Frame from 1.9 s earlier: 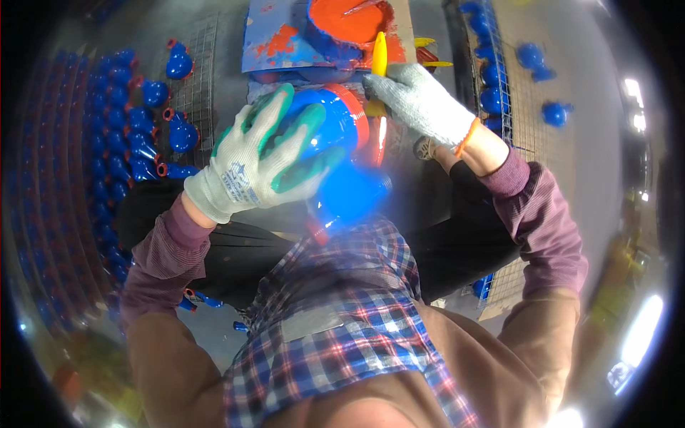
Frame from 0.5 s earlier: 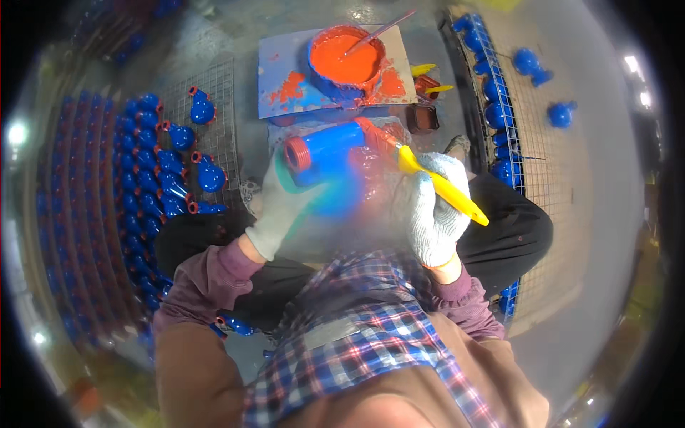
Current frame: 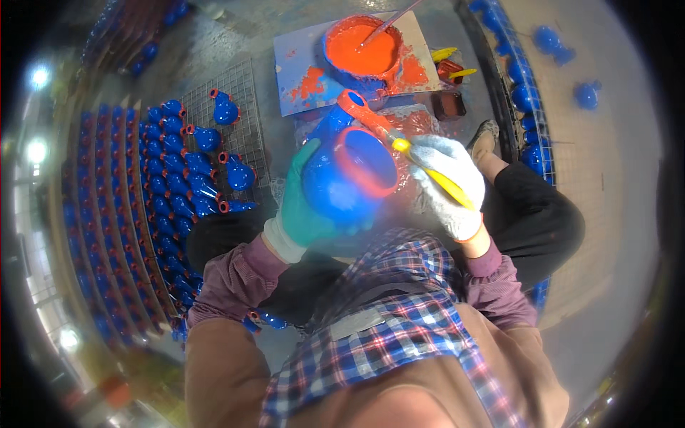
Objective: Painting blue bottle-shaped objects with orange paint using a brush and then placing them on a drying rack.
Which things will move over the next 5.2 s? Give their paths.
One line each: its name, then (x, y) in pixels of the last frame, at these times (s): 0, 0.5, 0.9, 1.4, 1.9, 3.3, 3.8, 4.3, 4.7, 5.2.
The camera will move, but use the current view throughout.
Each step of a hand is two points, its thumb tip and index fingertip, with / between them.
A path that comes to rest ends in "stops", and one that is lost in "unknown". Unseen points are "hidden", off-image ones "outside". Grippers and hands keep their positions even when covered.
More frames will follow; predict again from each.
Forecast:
yellow-handled paintbrush: (412, 153) (468, 138) (495, 149) (475, 141) (457, 179) (457, 163) (436, 197) (459, 127) (438, 81) (462, 75)
blue bottle-shaped valve housing: (345, 166) (350, 182) (358, 179) (367, 185) (373, 184) (332, 189) (351, 200) (265, 183) (226, 151) (238, 133)
left hand: (312, 141)/(365, 153) (300, 173)/(335, 167) (351, 199)/(329, 147) (359, 206)/(338, 148) (376, 204)/(352, 155) (315, 177)/(347, 177) (307, 177)/(354, 173) (251, 156)/(284, 143) (241, 127)/(251, 135) (255, 127)/(234, 148)
right hand: (416, 175)/(417, 155) (470, 158)/(479, 138) (493, 154)/(503, 132) (453, 151)/(464, 127) (444, 172)/(455, 161) (460, 194)/(464, 174) (432, 214)/(437, 198) (460, 143)/(462, 124) (454, 98)/(449, 81) (422, 80)/(432, 68)

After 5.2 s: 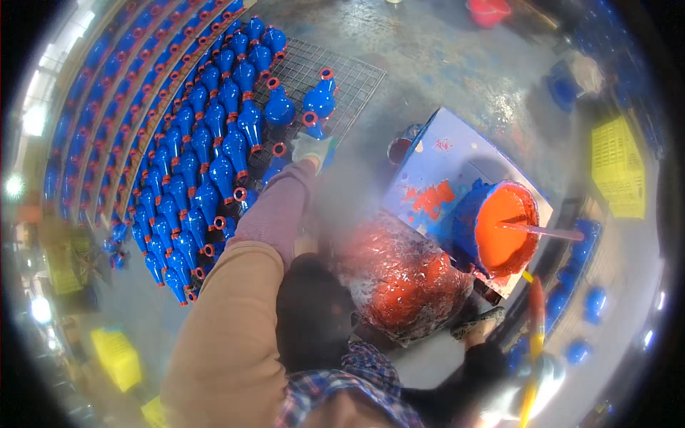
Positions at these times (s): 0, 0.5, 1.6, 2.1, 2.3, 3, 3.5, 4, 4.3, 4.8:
yellow-handled paintbrush: (534, 358) (536, 363) (598, 319) (590, 352) (583, 393) outside (492, 383) (485, 402) (464, 377) outside
blue bottle-shaped valve housing: (595, 305) (595, 305) (593, 301) (565, 355) (542, 395) (395, 421) (388, 321) (388, 383) (396, 384) (390, 369)
left hand: (334, 139)/(297, 135) (332, 150)/(312, 148) (376, 114)/(374, 104) (182, 220)/(182, 216) (146, 216)/(146, 206) (375, 410)/(416, 380) (357, 362)/(375, 313) (357, 398)/outside (363, 396)/(383, 425) (366, 388)/(396, 408)
right hand: (514, 326)/(528, 325) (513, 375)/(526, 370) (596, 305)/(598, 312) (585, 351)/(584, 346) (558, 385)/(562, 391) outside (509, 404)/(503, 374) (491, 410)/(489, 385) (466, 386)/(460, 361) outside

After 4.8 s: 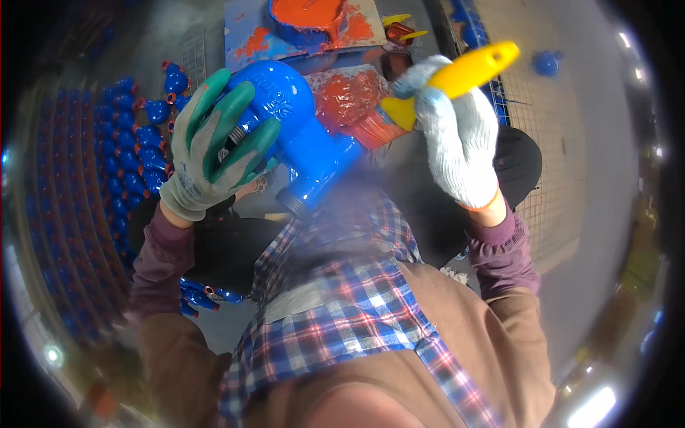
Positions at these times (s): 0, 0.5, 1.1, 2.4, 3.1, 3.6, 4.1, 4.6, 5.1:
yellow-handled paintbrush: (426, 98) (433, 125) (375, 110) (376, 117) (392, 119) (376, 48) (370, 123) (400, 123) (446, 68)
blue bottle-shaped valve housing: (291, 131) (288, 135) (319, 136) (295, 158) (290, 149) (303, 146) (302, 151) (271, 164) (205, 123)
left hand: (267, 148)/(276, 120) (288, 155)/(252, 117) (288, 127)/(336, 132) (266, 161)/(285, 141) (256, 154)/(281, 137) (287, 159)/(287, 152) (303, 183)/(286, 135) (236, 150)/(294, 148) (150, 189)/(198, 119)
right hand: (414, 108)/(400, 87) (430, 130)/(430, 106) (373, 127)/(377, 108) (366, 132)/(369, 109) (387, 126)/(396, 106) (366, 57)/(373, 38) (364, 136)/(366, 118) (393, 143)/(391, 130) (452, 76)/(456, 58)

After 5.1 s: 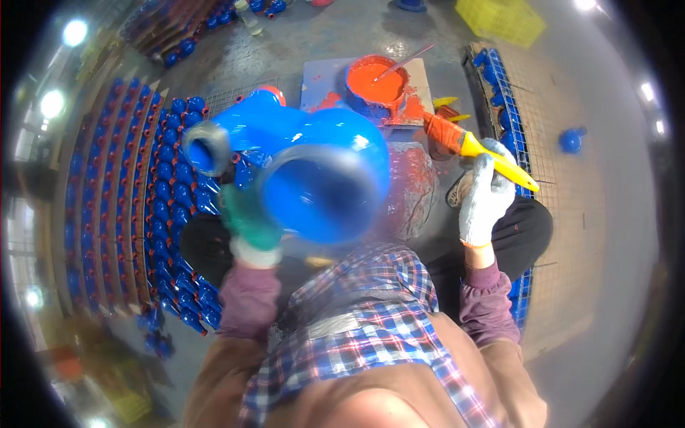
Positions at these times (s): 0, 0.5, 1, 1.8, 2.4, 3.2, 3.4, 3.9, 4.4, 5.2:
yellow-handled paintbrush: (478, 151) (465, 137) (437, 126) (429, 123) (402, 82) (443, 105) (413, 98) (418, 99) (432, 139) (414, 151)
blue bottle-shaped valve housing: (294, 160) (329, 161) (300, 117) (279, 125) (273, 128) (361, 181) (367, 193) (365, 189) (358, 184) (331, 135)
left hand: (235, 195)/(288, 156) (287, 145)/(340, 137) (253, 105)/(305, 105) (247, 119)/(294, 121) (255, 130)/(276, 121) (351, 215)/(373, 203) (358, 226)/(383, 214) (357, 222)/(378, 208) (348, 199)/(344, 153) (326, 134)/(350, 135)
right hand: (482, 157)/(487, 143) (471, 139)/(472, 130) (440, 121)/(439, 116) (431, 120)/(428, 117) (393, 87)/(404, 87) (451, 88)/(440, 99) (411, 85)/(413, 99) (409, 98)/(408, 90) (419, 147)/(428, 122) (411, 163)/(410, 140)

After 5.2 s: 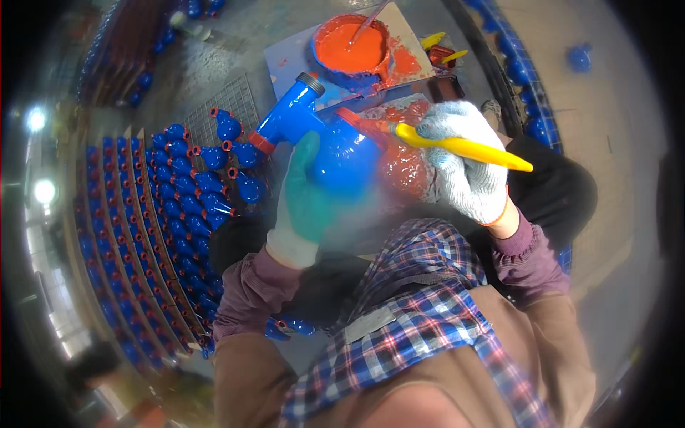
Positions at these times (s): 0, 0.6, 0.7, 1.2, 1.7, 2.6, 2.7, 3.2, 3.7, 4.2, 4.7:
yellow-handled paintbrush: (430, 141) (446, 159) (456, 135) (404, 124) (420, 151) (403, 89) (393, 95) (411, 101) (468, 148) (460, 147) (431, 145)
blue bottle-shaped valve housing: (321, 139) (323, 130) (314, 130) (323, 138) (329, 138) (367, 162) (373, 166) (375, 171) (358, 161) (347, 153) (359, 161)
left hand: (314, 143)/(343, 128) (290, 127)/(326, 117) (302, 137)/(313, 123) (340, 163)/(313, 134) (337, 151)/(320, 126) (341, 177)/(365, 167) (353, 186)/(377, 178) (361, 193)/(378, 181) (341, 179)/(353, 159) (354, 175)/(320, 139) (363, 176)/(351, 151)
right hand: (430, 157)/(422, 129) (448, 174)/(444, 153) (455, 155)/(453, 130) (410, 141)/(395, 115) (416, 162)/(409, 140) (388, 71)/(400, 86) (382, 94)/(394, 99) (402, 108)/(404, 104) (468, 146)/(460, 133) (464, 159)/(466, 140) (429, 157)/(432, 138)

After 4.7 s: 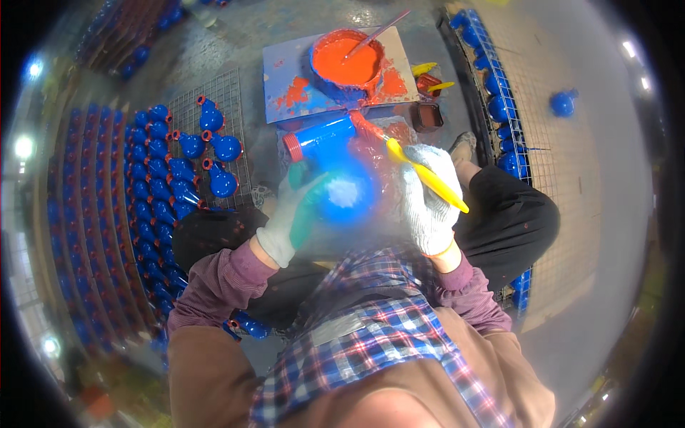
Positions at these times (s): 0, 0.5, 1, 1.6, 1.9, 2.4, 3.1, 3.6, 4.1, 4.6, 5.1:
yellow-handled paintbrush: (407, 160) (411, 154) (438, 125) (439, 124) (432, 130) (442, 169) (479, 172) (457, 184) (455, 207) (443, 218) (417, 199)
blue bottle-shaped valve housing: (335, 168) (326, 173) (305, 200) (333, 187) (336, 186) (317, 190) (324, 198) (349, 195) (354, 188) (355, 205) (349, 204)
left hand: (337, 182)/(328, 158) (277, 153)/(336, 167) (281, 190)/(317, 194) (317, 204)/(319, 173) (323, 206)/(324, 172) (266, 171)/(306, 173) (306, 197)/(301, 171) (323, 214)/(357, 209) (324, 198)/(356, 183) (348, 220)/(329, 183) (362, 222)/(351, 196)
right hand: (403, 172)/(408, 154) (410, 170)/(416, 154) (440, 142)/(445, 127) (444, 118)/(440, 111) (424, 132)/(427, 122) (433, 181)/(443, 162) (485, 176)/(487, 158) (451, 193)/(451, 165) (440, 212)/(445, 200) (437, 223)/(443, 213) (411, 201)/(412, 189)

